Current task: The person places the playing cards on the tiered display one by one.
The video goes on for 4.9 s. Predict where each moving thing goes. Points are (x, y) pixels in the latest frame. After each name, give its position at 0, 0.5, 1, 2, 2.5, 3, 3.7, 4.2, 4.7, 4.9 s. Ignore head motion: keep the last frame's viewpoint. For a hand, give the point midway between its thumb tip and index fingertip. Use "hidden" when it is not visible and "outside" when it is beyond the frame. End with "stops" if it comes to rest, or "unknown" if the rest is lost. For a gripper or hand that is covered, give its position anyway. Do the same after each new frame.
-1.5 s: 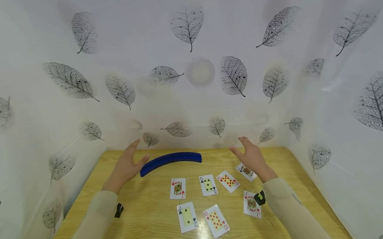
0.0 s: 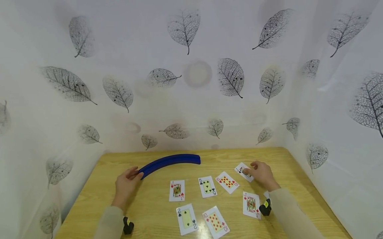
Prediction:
black jack playing card: (245, 172) (246, 171) (245, 172) (245, 172) (246, 172) (246, 172) (244, 167) (231, 164) (218, 162) (211, 160)
right hand: (248, 168) (247, 171) (247, 172) (247, 173) (247, 172) (247, 171) (247, 165) (234, 162) (221, 160) (215, 159)

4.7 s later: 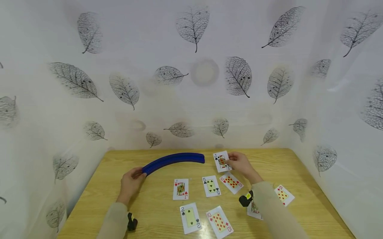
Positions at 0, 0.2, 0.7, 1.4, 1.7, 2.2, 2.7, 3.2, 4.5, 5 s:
black jack playing card: (223, 161) (216, 160) (199, 157) (177, 156) (167, 157) (156, 157) (150, 158) stops
right hand: (226, 160) (219, 159) (203, 155) (181, 153) (171, 153) (159, 154) (153, 154) (151, 156) (158, 153) (174, 150)

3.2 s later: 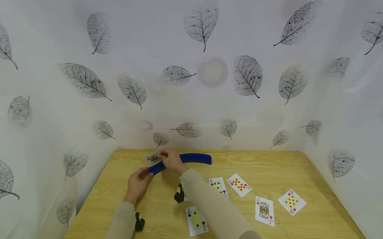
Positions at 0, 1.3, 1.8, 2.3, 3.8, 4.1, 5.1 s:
right hand: (158, 156) (165, 153) (181, 150) (203, 152) (235, 179) stops

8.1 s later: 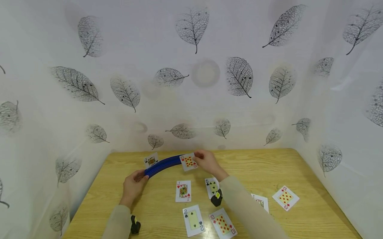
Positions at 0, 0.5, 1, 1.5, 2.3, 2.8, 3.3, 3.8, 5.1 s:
eight of hearts playing card: (189, 162) (180, 158) (174, 155) (169, 153) stops
right hand: (193, 157) (184, 153) (177, 150) (173, 148) (170, 148) (170, 149) (172, 150) (172, 150) (197, 154)

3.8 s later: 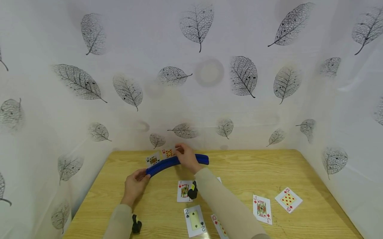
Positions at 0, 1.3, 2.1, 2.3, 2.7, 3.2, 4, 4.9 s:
five of spades playing card: (220, 180) (220, 180) (220, 180) (220, 180) (216, 193) (214, 191) (214, 191) (216, 186)
right hand: (175, 149) (199, 154) (212, 171) (213, 178) (215, 186) (215, 186) (215, 187) (216, 181)

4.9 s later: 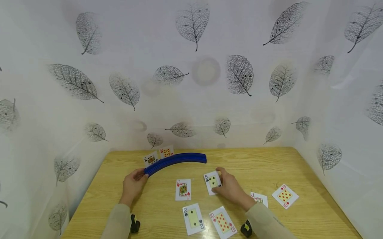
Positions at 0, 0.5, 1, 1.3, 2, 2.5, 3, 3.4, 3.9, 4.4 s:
five of spades playing card: (213, 183) (213, 182) (213, 180) (211, 177) (203, 168) (196, 164) (190, 157) (187, 154) (185, 150) (183, 148)
right hand: (214, 180) (217, 177) (217, 177) (214, 174) (207, 166) (201, 162) (195, 156) (192, 153) (190, 149) (188, 147)

